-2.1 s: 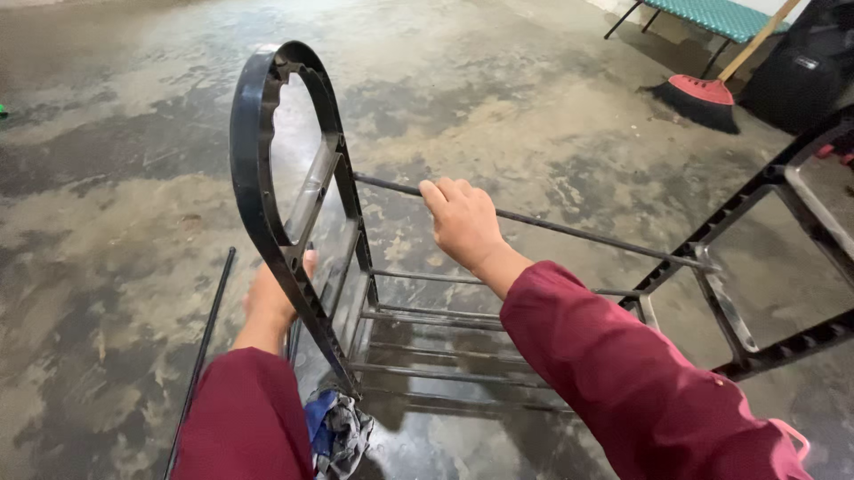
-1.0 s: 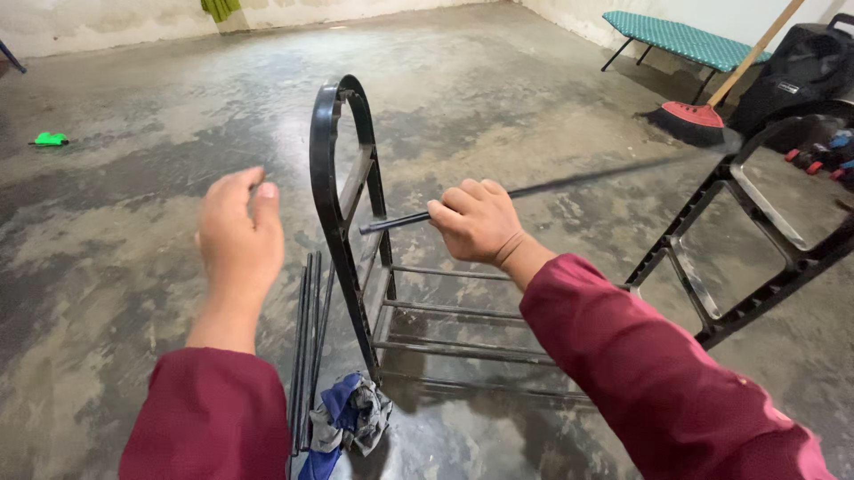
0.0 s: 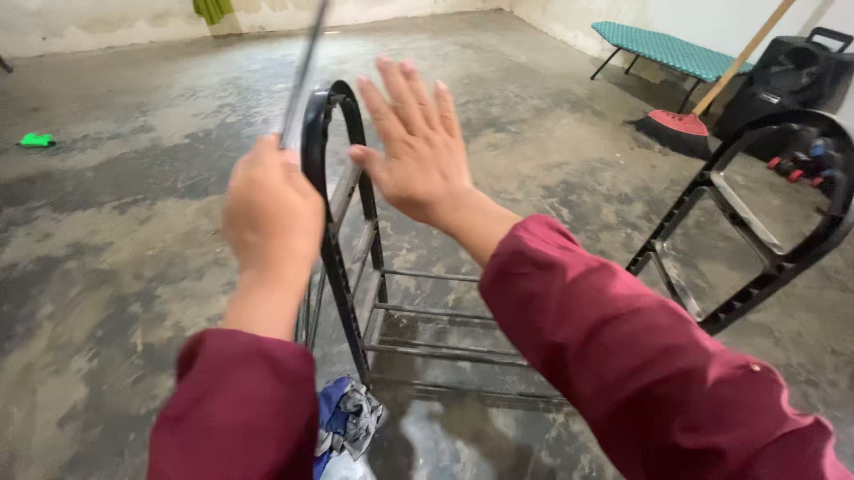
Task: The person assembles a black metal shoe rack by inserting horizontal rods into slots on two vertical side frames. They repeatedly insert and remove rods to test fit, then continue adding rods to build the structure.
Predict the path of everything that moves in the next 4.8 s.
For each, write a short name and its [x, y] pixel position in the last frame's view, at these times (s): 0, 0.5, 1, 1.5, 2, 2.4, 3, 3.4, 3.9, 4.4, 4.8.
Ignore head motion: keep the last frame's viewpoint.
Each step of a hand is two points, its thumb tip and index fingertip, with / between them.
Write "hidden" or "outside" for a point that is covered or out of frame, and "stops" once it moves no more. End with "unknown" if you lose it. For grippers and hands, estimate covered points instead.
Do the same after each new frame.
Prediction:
black metal rod: [304, 73] [193, 174] [219, 299] [242, 317] [248, 315] [253, 331] stops
left hand: [290, 156]/[278, 142] [199, 271]/[196, 279] [212, 366]/[210, 369] [237, 385]/[240, 366] [250, 398]/[253, 391] [242, 381]/[229, 350] [246, 291]/[220, 259] [249, 218]/[217, 178] [405, 198]/[392, 148] [458, 294]/[460, 251] [474, 331]/[475, 301]
right hand: [355, 151]/[368, 79] [236, 216]/[246, 159] [259, 320]/[256, 276] [280, 356]/[275, 318] [284, 363]/[278, 324] [284, 362]/[270, 322] [275, 303]/[258, 259] [290, 231]/[258, 177] [415, 231]/[412, 182] [515, 290]/[515, 254] [564, 327]/[564, 298]

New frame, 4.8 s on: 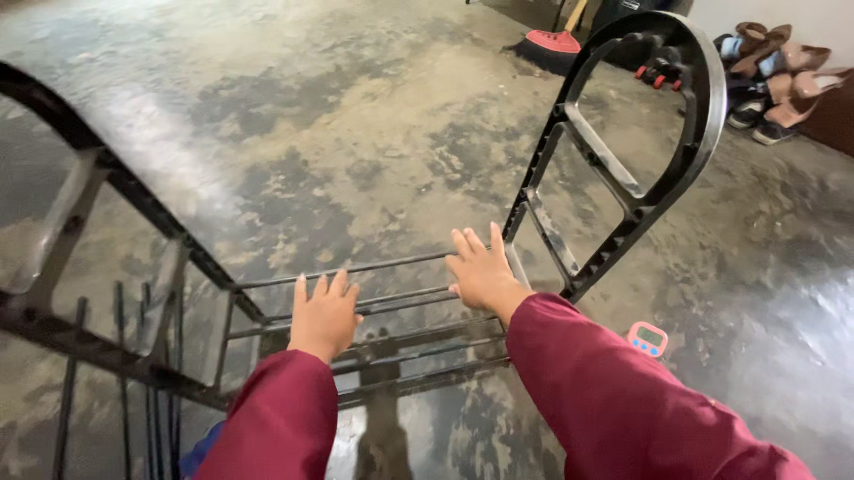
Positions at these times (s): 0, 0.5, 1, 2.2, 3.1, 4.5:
black metal rod: [420, 353] [420, 353] [390, 319] [359, 324] [368, 320] [366, 322]
black arched rack side frame: [587, 180] [587, 180] [587, 180] [539, 158] [533, 163] [528, 158]
left hand: [358, 318]/[354, 284] [365, 311]/[365, 308] [351, 285]/[350, 283] [484, 280]/[466, 296] [483, 287]/[475, 283] [482, 281]/[475, 279]
right hand: [453, 290]/[451, 258] [472, 297]/[470, 290] [471, 306]/[473, 294] [517, 273]/[521, 263] [520, 267]/[524, 258] [517, 290]/[517, 281]

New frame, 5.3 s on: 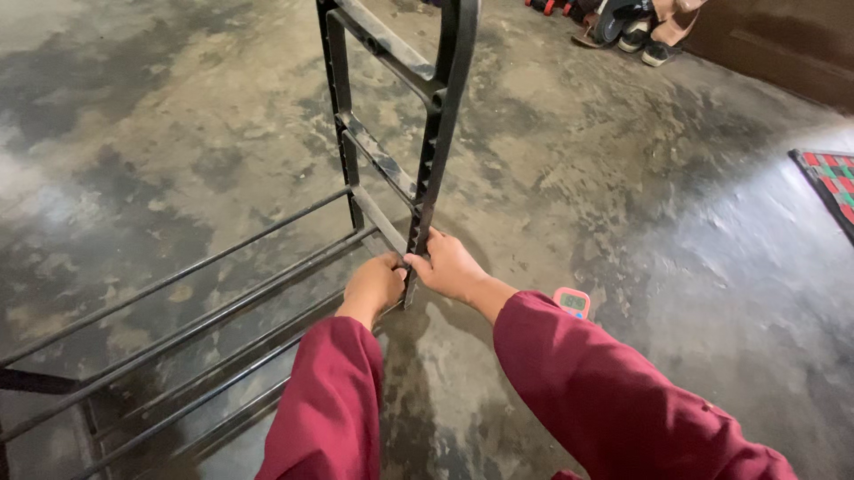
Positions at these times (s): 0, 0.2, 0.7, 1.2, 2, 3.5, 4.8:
black metal rod: [247, 369] [246, 371] [250, 369] [234, 378] [233, 386] [281, 324] [307, 320]
left hand: [403, 270]/[403, 264] [401, 274]/[399, 266] [414, 276]/[404, 269] [403, 295]/[391, 291] [305, 353]/[277, 314] [40, 460]/outside outside
right hand: [407, 256]/[422, 243] [409, 258]/[427, 252] [411, 258]/[431, 255] [405, 259]/[427, 236] [326, 342]/[325, 317] [186, 391]/[183, 371] [173, 390]/[195, 378]

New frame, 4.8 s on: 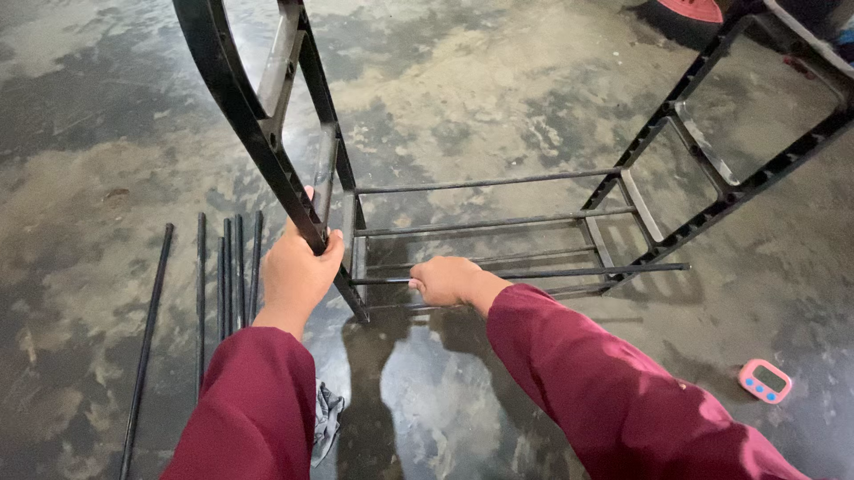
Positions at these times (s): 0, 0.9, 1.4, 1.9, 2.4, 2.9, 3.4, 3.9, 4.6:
black metal rod: [520, 275] [511, 263] [506, 274] [513, 275] [517, 269] [526, 271] [525, 270] [468, 254] [274, 292]
left hand: [338, 234]/[305, 189] [338, 234]/[306, 188] [337, 233]/[307, 190] [340, 233]/[309, 191] [341, 235]/[310, 192] [340, 234]/[309, 191] [339, 235]/[309, 199] [345, 248]/[276, 185] [278, 339]/[275, 290]
right hand: [412, 285]/[421, 285] [423, 279]/[435, 277] [411, 290]/[408, 281] [399, 279]/[404, 280] [426, 285]/[431, 276] [422, 277]/[434, 284] [436, 261]/[443, 270] [436, 228]/[446, 226] [265, 279]/[260, 261]

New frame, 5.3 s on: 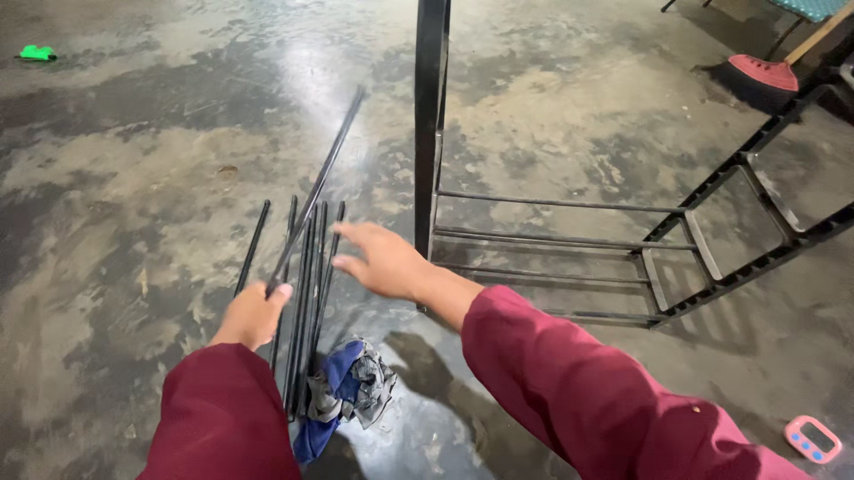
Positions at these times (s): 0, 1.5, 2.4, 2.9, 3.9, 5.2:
black metal rod: [316, 191] [322, 302] hidden hidden hidden hidden
black metal rod: [560, 241] [560, 241] [560, 241] [552, 249] [547, 254] [551, 261]
black arched rack side frame: [774, 187] [774, 187] [774, 187] [774, 187] [794, 190] [783, 201]
left hand: [284, 291]/[275, 304] [463, 322]/[453, 270] [538, 271]/[534, 232] [511, 254]/[518, 250] [645, 284]/[652, 260] [668, 274]/[653, 277]
right hand: [333, 264]/[332, 225] [507, 320]/[486, 277] [622, 313]/[622, 269] [680, 315]/[674, 279] [690, 310]/[700, 295] [684, 323]/[689, 315]

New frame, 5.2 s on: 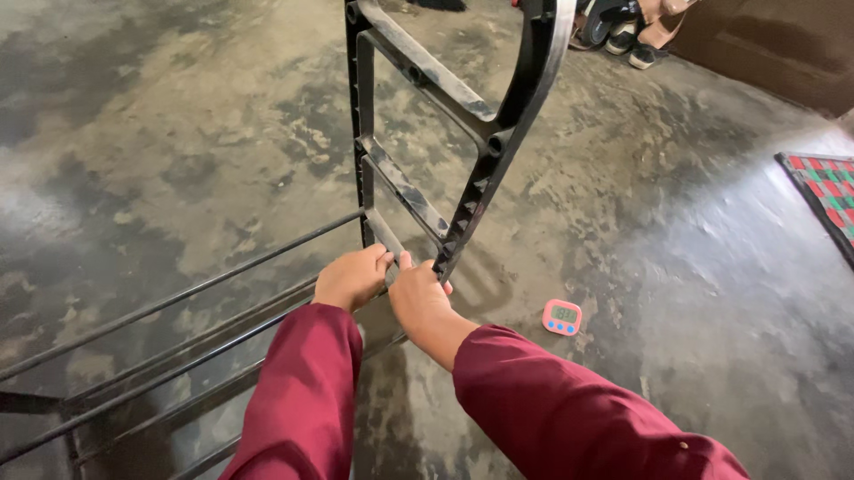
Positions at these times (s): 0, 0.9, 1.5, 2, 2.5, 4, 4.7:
black metal rod: [213, 353] [213, 366] [213, 366] [205, 368] [202, 366] [195, 368] [217, 361]
left hand: [386, 258]/[379, 265] [389, 262]/[381, 263] [391, 262]/[379, 264] [372, 271]/[362, 275] [368, 262]/[365, 273] [372, 262]/[357, 281] [392, 259]/[382, 255]

